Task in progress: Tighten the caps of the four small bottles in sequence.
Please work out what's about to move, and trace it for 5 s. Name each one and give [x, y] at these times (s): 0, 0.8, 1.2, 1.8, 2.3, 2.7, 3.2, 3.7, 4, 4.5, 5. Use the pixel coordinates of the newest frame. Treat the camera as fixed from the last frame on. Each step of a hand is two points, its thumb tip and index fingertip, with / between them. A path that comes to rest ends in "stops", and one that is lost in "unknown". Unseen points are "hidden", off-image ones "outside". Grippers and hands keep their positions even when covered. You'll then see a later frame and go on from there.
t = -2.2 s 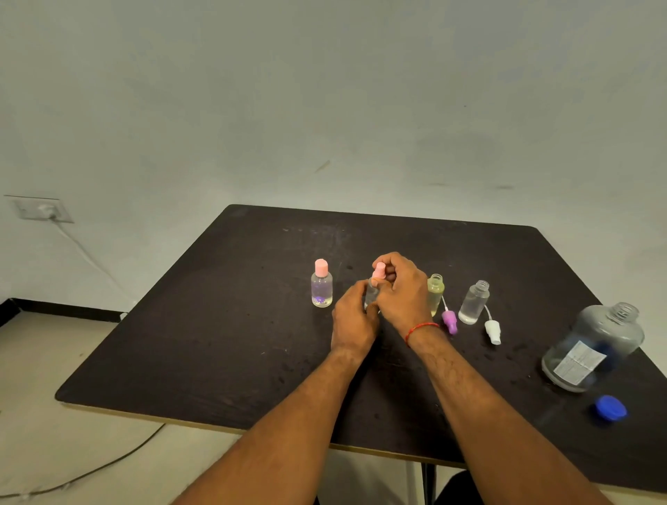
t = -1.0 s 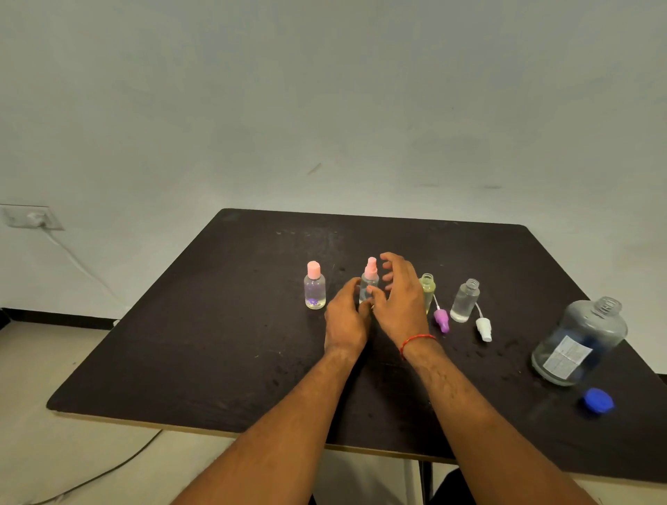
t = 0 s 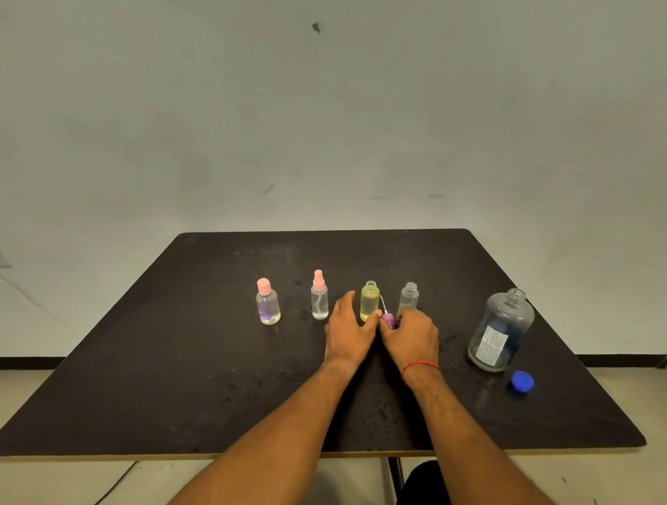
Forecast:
purple spray cap with tube: [389, 320] [421, 282] [403, 282] [376, 279] [375, 279] [373, 280] [370, 280] [367, 280] stops
left hand: [378, 310]/[354, 293] [373, 304]/[368, 290] [375, 306]/[367, 288] [376, 307]/[371, 290] [375, 308]/[370, 291] [375, 308]/[372, 291] [375, 305]/[373, 291] [372, 305]/[372, 292] [368, 306]/[374, 300] [367, 309]/[374, 300] [364, 303]/[372, 305]
right hand: [384, 315]/[396, 328] [412, 286]/[419, 274] [395, 286]/[397, 277] [367, 291]/[371, 282] [366, 289]/[368, 280] [370, 292]/[368, 264] [370, 290]/[364, 260] [368, 293]/[360, 261] [363, 289]/[368, 272] [362, 295]/[357, 278] [359, 293]/[357, 279]

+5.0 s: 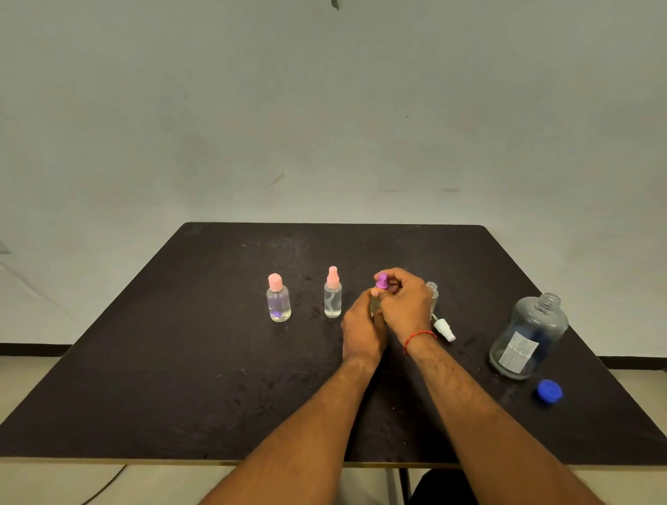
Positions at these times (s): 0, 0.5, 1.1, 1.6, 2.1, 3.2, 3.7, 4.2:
white spray cap with tube: [444, 329] [444, 329] [444, 327] [443, 326] [477, 300] [447, 277] [441, 278] [437, 277]
left hand: [381, 303]/[389, 305] [384, 299]/[393, 298] [386, 301]/[370, 294] [431, 318]/[415, 296] [434, 308]/[425, 299] [443, 308]/[434, 290] [437, 309]/[434, 293] [435, 309]/[432, 293]
right hand: [376, 291]/[374, 277] [377, 285]/[377, 270] [434, 308]/[452, 289] [438, 328]/[447, 326] [469, 307]/[475, 289] [444, 288]/[441, 269] [427, 284]/[438, 275] [431, 290]/[435, 269]

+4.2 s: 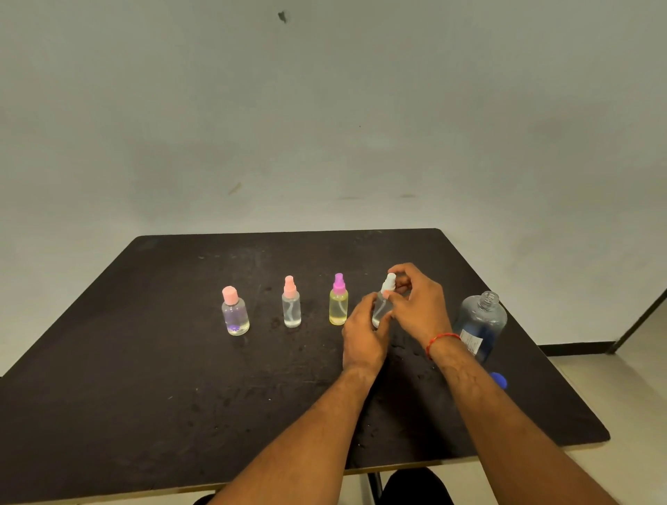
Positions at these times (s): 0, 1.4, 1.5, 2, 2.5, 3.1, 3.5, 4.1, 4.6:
left hand: [390, 312]/[388, 297] [385, 317]/[385, 302] [384, 317]/[385, 303] [386, 319]/[387, 311] [385, 322]/[386, 313] [385, 320]/[385, 314] [385, 318]/[384, 312] [391, 318]/[386, 315] [394, 322]/[392, 316]
right hand: [386, 294]/[388, 274] [375, 296]/[383, 286] [374, 296]/[383, 284] [378, 297]/[386, 289] [378, 298]/[384, 289] [377, 301]/[379, 290] [382, 301]/[376, 282] [376, 299]/[378, 284] [379, 300]/[382, 288]

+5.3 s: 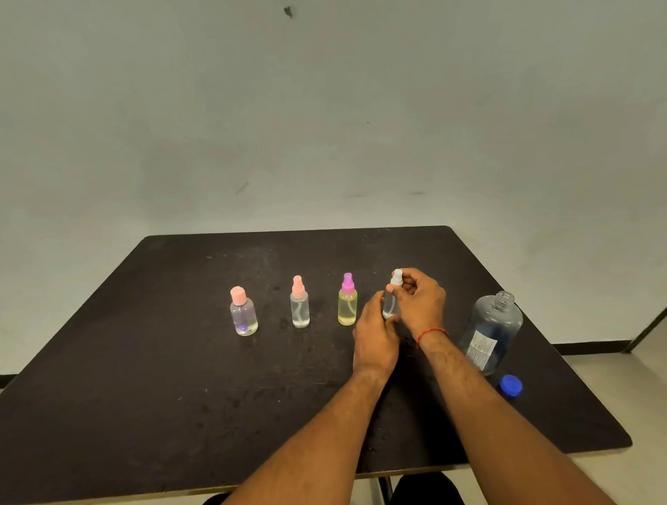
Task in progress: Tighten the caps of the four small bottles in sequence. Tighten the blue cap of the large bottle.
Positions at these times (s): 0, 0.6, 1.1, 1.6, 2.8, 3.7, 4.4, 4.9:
blue screw cap: [511, 385] [511, 385] [511, 384] [512, 383] [513, 297] stops
left hand: [387, 319]/[386, 296] [389, 318]/[380, 292] [409, 313]/[396, 307] [507, 353]/[469, 309] [513, 362]/[480, 324] stops
right hand: [389, 287]/[396, 273] [392, 294]/[401, 272] [462, 381]/[468, 373] [496, 387]/[511, 370] [504, 305]/[499, 288] [490, 295]/[505, 284] [498, 301]/[509, 272] [495, 305]/[514, 273]

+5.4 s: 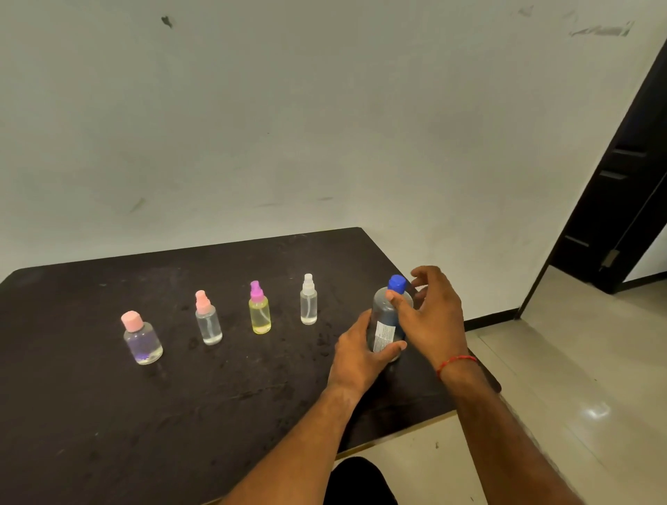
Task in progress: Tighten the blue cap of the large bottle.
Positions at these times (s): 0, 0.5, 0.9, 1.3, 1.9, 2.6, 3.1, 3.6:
right hand: [387, 292]/[408, 274] [389, 288]/[402, 277] [389, 286]/[395, 274] [391, 294]/[391, 274] [394, 288]/[397, 271] [390, 286]/[396, 274] [391, 285]/[393, 274] [380, 301]/[405, 277]

